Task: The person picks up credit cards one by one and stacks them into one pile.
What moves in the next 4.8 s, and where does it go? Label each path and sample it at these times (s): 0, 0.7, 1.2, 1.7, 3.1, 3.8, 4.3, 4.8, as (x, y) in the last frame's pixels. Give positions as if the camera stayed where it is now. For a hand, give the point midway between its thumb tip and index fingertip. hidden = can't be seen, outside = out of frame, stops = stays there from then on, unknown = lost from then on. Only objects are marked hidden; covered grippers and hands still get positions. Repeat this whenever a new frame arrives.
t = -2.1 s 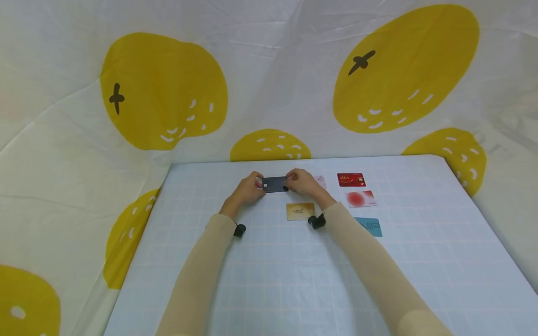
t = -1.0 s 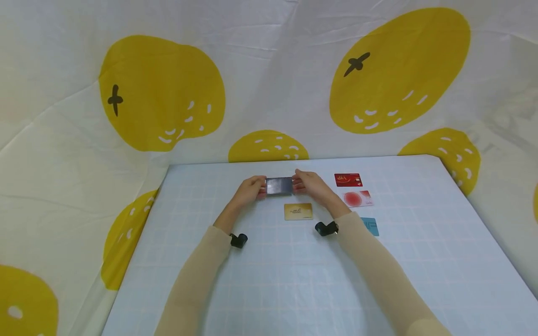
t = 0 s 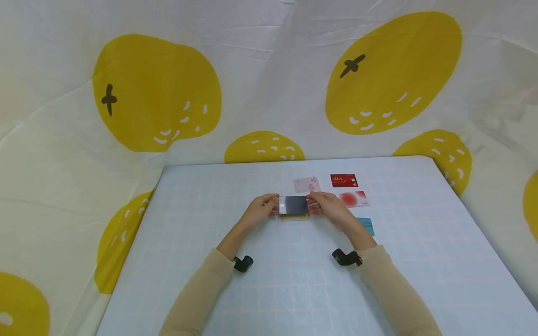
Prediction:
left hand: (278, 198) (281, 204) (282, 204) (282, 204) (283, 206) (283, 195) (290, 177) (293, 178)
right hand: (308, 195) (308, 202) (308, 203) (307, 203) (308, 204) (311, 198) (319, 176) (319, 176)

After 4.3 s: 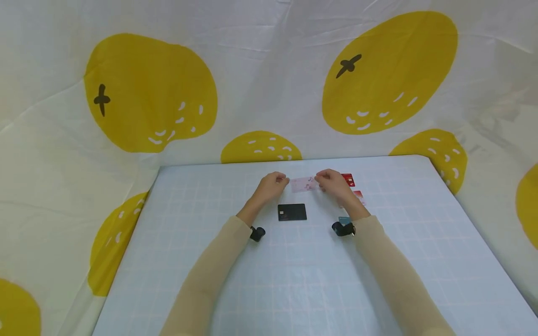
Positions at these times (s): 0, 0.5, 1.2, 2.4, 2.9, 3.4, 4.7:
pale pink floral card: (303, 184) (303, 184) (303, 185) (302, 185) (301, 187) (298, 194) (292, 210)
left hand: (287, 178) (290, 178) (289, 176) (286, 175) (283, 178) (279, 185) (275, 202)
right hand: (316, 177) (316, 176) (316, 176) (316, 175) (315, 176) (312, 185) (307, 202)

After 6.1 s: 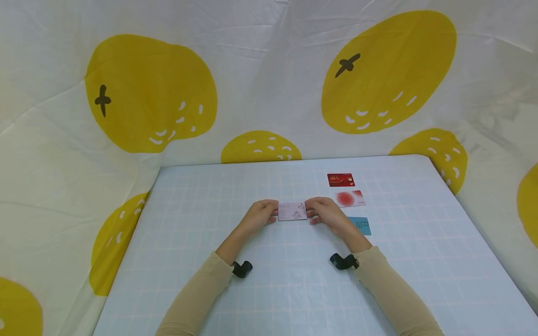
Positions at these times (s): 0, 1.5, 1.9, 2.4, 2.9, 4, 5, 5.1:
left hand: (277, 204) (275, 205) (281, 204) (302, 188) (324, 170) (331, 167) stops
right hand: (305, 204) (305, 205) (310, 204) (332, 191) (355, 169) stops

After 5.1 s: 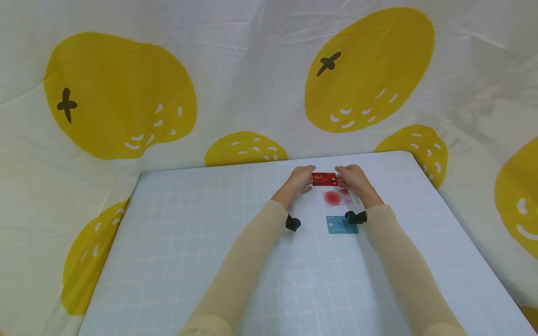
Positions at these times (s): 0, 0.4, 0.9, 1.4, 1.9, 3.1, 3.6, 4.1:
dark red VIP card: (324, 179) (324, 179) (324, 179) (320, 180) (311, 180) (281, 202) (278, 210) (277, 213)
left hand: (314, 168) (311, 168) (310, 170) (307, 171) (295, 170) (265, 195) (262, 203) (261, 206)
right hand: (341, 169) (342, 168) (339, 169) (337, 170) (328, 170) (299, 190) (295, 198) (292, 202)

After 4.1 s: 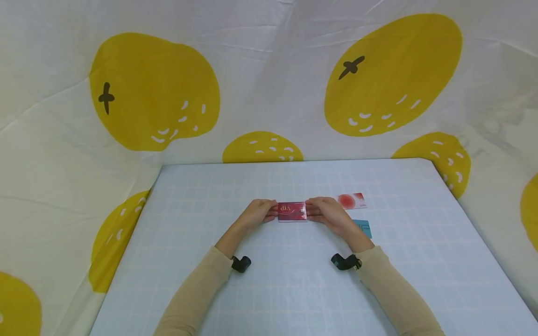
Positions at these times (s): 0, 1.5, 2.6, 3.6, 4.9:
left hand: (276, 204) (277, 207) (305, 193) (339, 200) (340, 203)
right hand: (307, 202) (307, 204) (335, 193) (363, 198) (363, 200)

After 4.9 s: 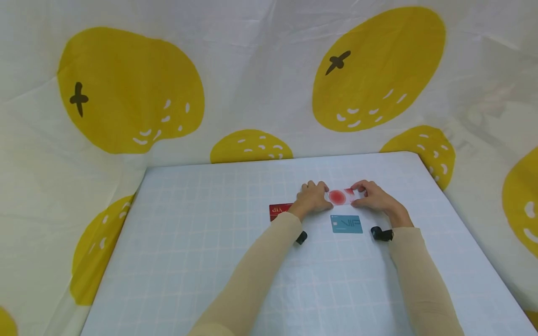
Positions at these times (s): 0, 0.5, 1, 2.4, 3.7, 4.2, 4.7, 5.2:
white card with red circle: (341, 197) (342, 197) (343, 197) (322, 192) (286, 204) (284, 207) (283, 211) (283, 212)
left hand: (330, 199) (331, 200) (330, 198) (308, 188) (272, 201) (270, 205) (269, 207) (268, 209)
right hand: (353, 196) (355, 195) (356, 193) (336, 186) (299, 199) (296, 203) stops

